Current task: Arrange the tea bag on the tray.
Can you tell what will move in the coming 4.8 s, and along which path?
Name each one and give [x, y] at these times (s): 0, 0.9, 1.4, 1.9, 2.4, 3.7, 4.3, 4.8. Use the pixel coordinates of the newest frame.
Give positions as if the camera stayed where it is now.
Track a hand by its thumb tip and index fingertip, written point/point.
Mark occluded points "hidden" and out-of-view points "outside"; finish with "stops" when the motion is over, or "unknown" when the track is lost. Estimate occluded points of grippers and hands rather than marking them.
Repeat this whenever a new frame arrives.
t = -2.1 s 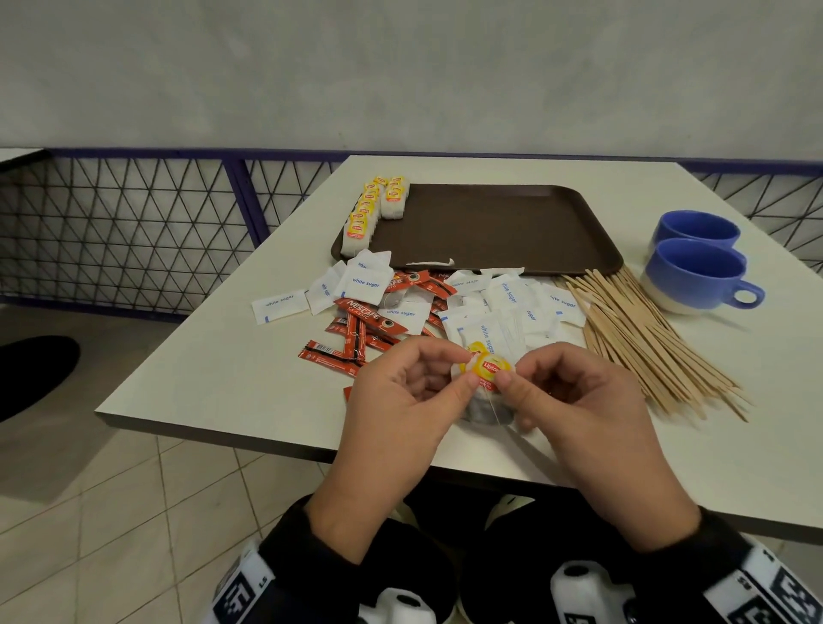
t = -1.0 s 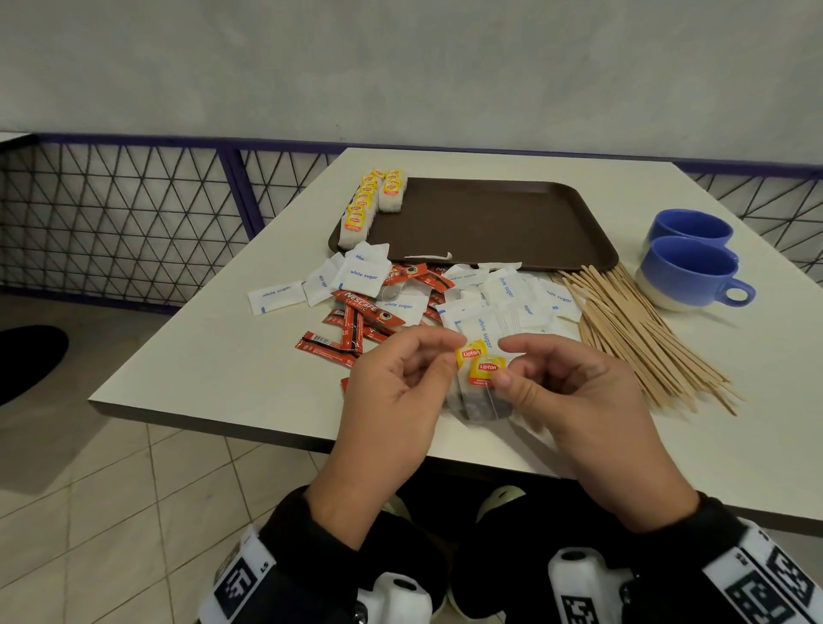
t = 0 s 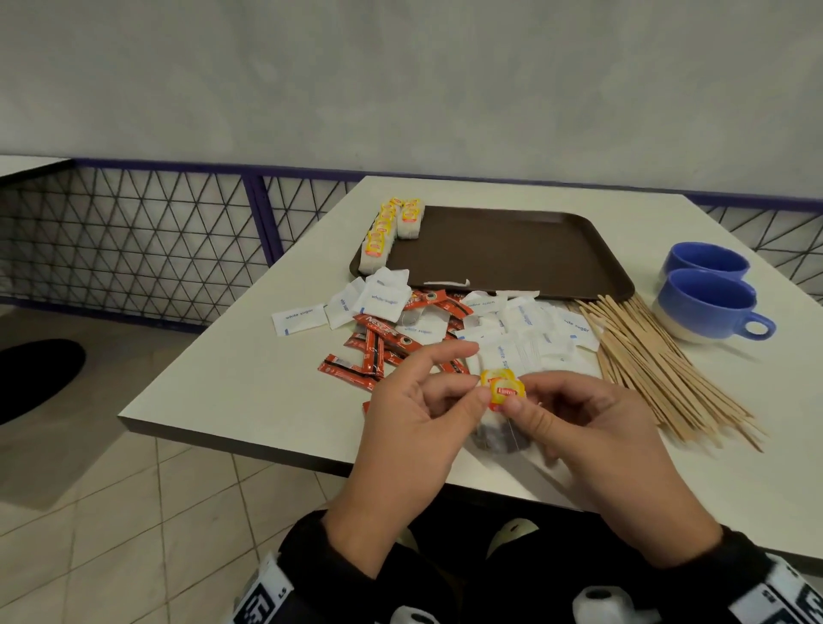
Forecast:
small stack of yellow-tagged tea bags: [499, 412] [446, 218] [418, 217] [408, 233] stops
left hand: [484, 395]/[476, 350] [351, 253]/[354, 272] [383, 262]/[376, 261] [370, 252]/[369, 251] [371, 253]/[371, 253] [403, 265]/[399, 264] [429, 310]/[397, 298] [416, 297]/[391, 303]
right hand: [513, 406]/[507, 393] [439, 216]/[452, 224] [416, 218]/[421, 219] [402, 231]/[412, 231] [412, 233]/[412, 231] [411, 203]/[412, 210] [470, 432]/[465, 429] [488, 402]/[488, 401]

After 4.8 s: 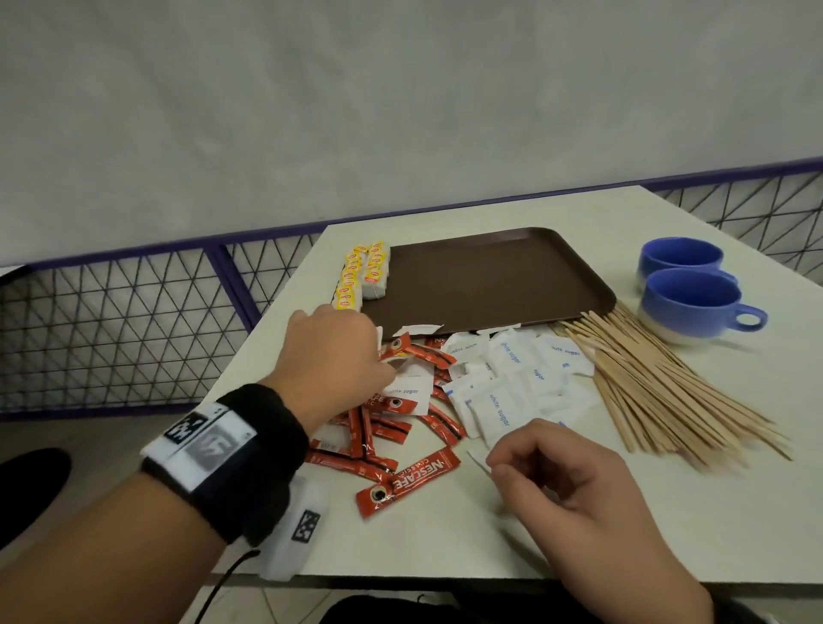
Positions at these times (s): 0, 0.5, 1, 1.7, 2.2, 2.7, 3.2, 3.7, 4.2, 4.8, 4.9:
tea bag with yellow tag: hidden [487, 421] [509, 452] [508, 458] [501, 436] [520, 482] [532, 507] [516, 488] [510, 469] [493, 484] [494, 484]
tea bag with yellow tag: hidden hidden hidden hidden [453, 384] [487, 454] [496, 496] [476, 467] [496, 440] stops
left hand: [394, 359]/[370, 370] [467, 427]/[473, 438] [409, 372]/[420, 375] [401, 350]/[378, 361] [449, 386]/[426, 408] [472, 479]/[472, 444] [484, 481]/[480, 421] [467, 462]/[459, 437] [497, 467]/[501, 449] [482, 476]/[488, 448] [487, 479]/[489, 448]
right hand: [491, 476]/[490, 478] [520, 420]/[501, 411] [518, 439]/[525, 468] [514, 447]/[526, 475] [510, 438]/[517, 465] [513, 464]/[527, 473] [523, 485]/[527, 497] [517, 466]/[514, 479] [492, 471]/[514, 480] [508, 469]/[505, 458] [509, 469]/[506, 463]

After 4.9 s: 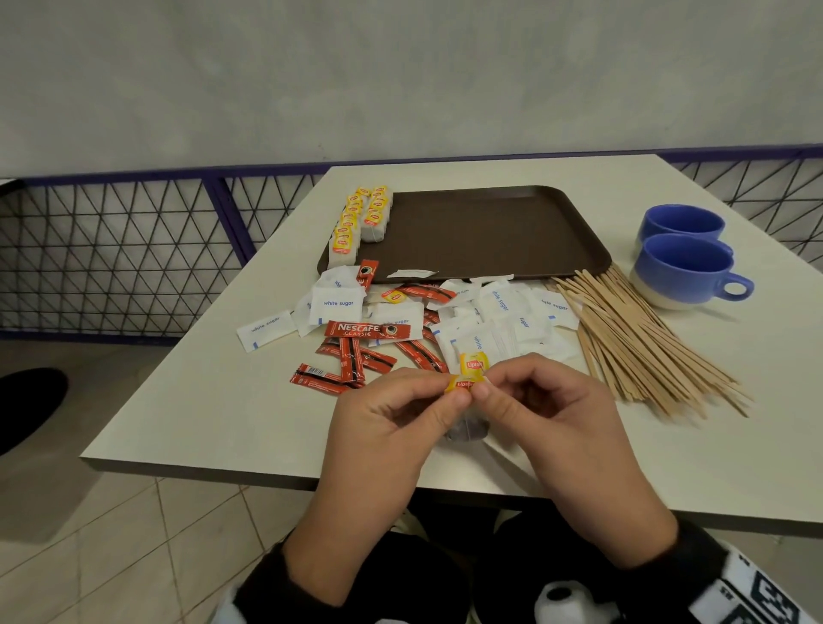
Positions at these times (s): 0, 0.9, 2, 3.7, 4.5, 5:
tea bag with yellow tag: [467, 408] [473, 408] [455, 412] [369, 232] [357, 233] [355, 230]
tea bag with yellow tag: [473, 373] [465, 383] [457, 387] [371, 222] [361, 221] [360, 219]
left hand: [460, 402]/[466, 377] [442, 402]/[444, 380] [450, 399]/[445, 376] unknown
right hand: [482, 395]/[480, 390] [484, 397]/[481, 391] [474, 401]/[466, 392] [378, 230]/[381, 229] [368, 248]/[366, 247] [369, 247]/[365, 247]

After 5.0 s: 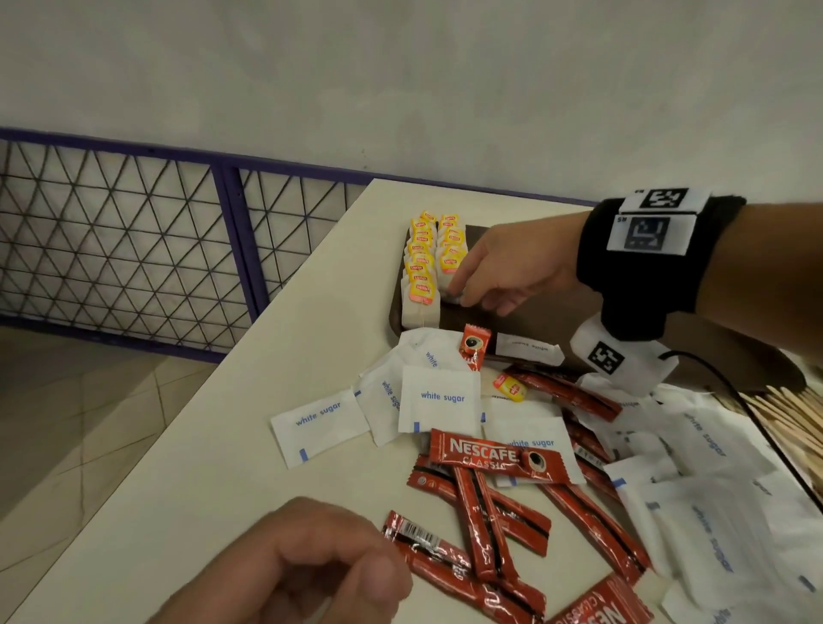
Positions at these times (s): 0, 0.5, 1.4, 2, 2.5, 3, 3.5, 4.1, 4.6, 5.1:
tea bag with yellow tag: [508, 386] [508, 386] [501, 386] [497, 385] [509, 579] [441, 554] [444, 560] [441, 554] [445, 561] [438, 561]
white sugar packet: [440, 400] [440, 400] [440, 400] [440, 400] [440, 400] [436, 409] [532, 480] [598, 623] stops
white sugar packets: [383, 394] [383, 394] [383, 394] [383, 394] [383, 394] [383, 394] [383, 394] [383, 394] [376, 391] [513, 460]
red Nescafe stick: [498, 457] [498, 457] [498, 457] [498, 457] [498, 457] [498, 457] [505, 497] [529, 493] stops
right hand: [461, 301]/[449, 298] [515, 384]/[519, 390] [504, 377]/[529, 386] [501, 383]/[517, 380] [512, 542]/[559, 618] [416, 423]/[455, 374] [545, 508]/[583, 496] [436, 360]/[487, 361] [388, 407]/[368, 316] [554, 451]/[495, 447]

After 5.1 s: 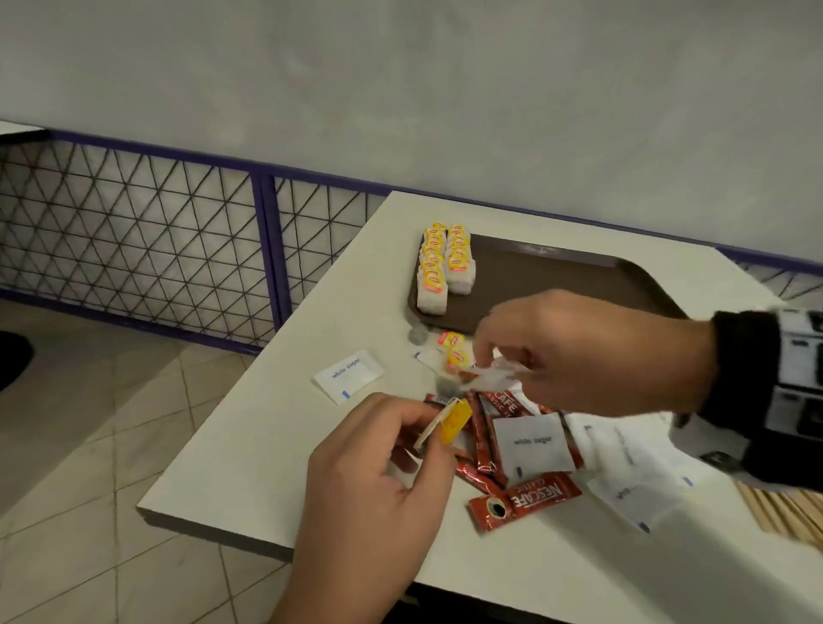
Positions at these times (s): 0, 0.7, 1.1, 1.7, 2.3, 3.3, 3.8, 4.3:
tea bag with yellow tag: [444, 423] [443, 419] [444, 420] [432, 407] [412, 394] [394, 408] [430, 412] [437, 406]
tea bag with yellow tag: [432, 338] [432, 338] [407, 345] [400, 358] [419, 351] [477, 464] [502, 331] [465, 276]
white sugar packets: [492, 376] [584, 459] stops
left hand: [452, 432]/[447, 441] [450, 431]/[445, 435] [452, 430]/[449, 432] [447, 412]/[440, 425] [434, 389]/[423, 380] [423, 421]/[400, 441] [433, 448]/[427, 441] [430, 434]/[432, 431]
right hand: [520, 376]/[482, 372] [437, 335]/[439, 345] [424, 348]/[412, 363] [410, 368]/[444, 362] [427, 350]/[432, 341] [488, 457]/[470, 410] [505, 334]/[496, 321] [474, 275]/[467, 276]

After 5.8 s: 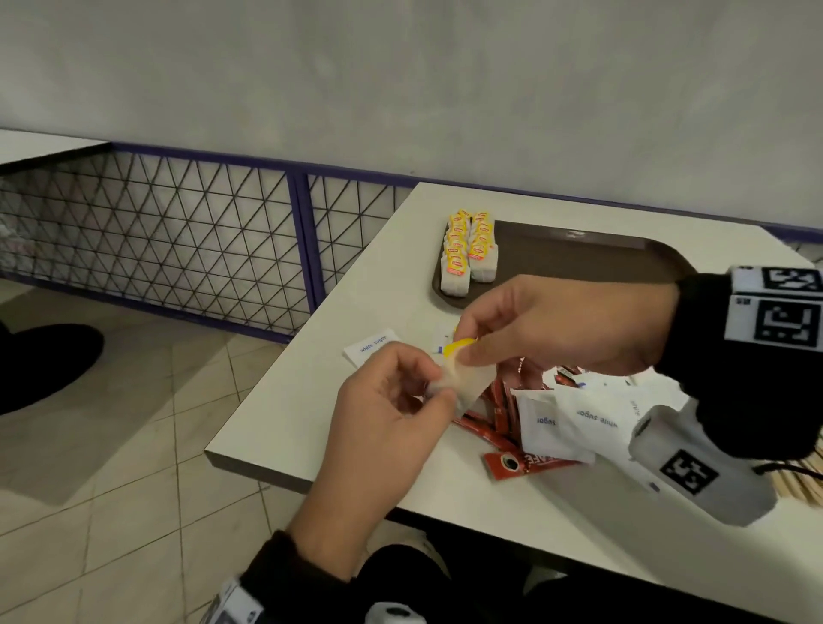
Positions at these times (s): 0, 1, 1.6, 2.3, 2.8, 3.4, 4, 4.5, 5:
tea bag with yellow tag: [465, 378] [466, 394] [463, 398] [433, 372] [448, 412] [437, 400] [437, 349] [542, 326] [636, 348]
left hand: [453, 400]/[443, 388] [452, 389]/[465, 374] [449, 389]/[458, 392] [447, 365]/[455, 370] [453, 379]/[458, 377] [456, 389]/[462, 372] [465, 281]/[446, 271] [566, 341]/[546, 231] [620, 359]/[607, 279]
right hand: [459, 363]/[466, 374] [461, 353]/[465, 362] [464, 350]/[464, 361] [442, 359]/[440, 359] [448, 324]/[447, 326] [515, 258]/[516, 254] [518, 439]/[537, 448] [557, 467]/[582, 485] [765, 460]/[776, 491]

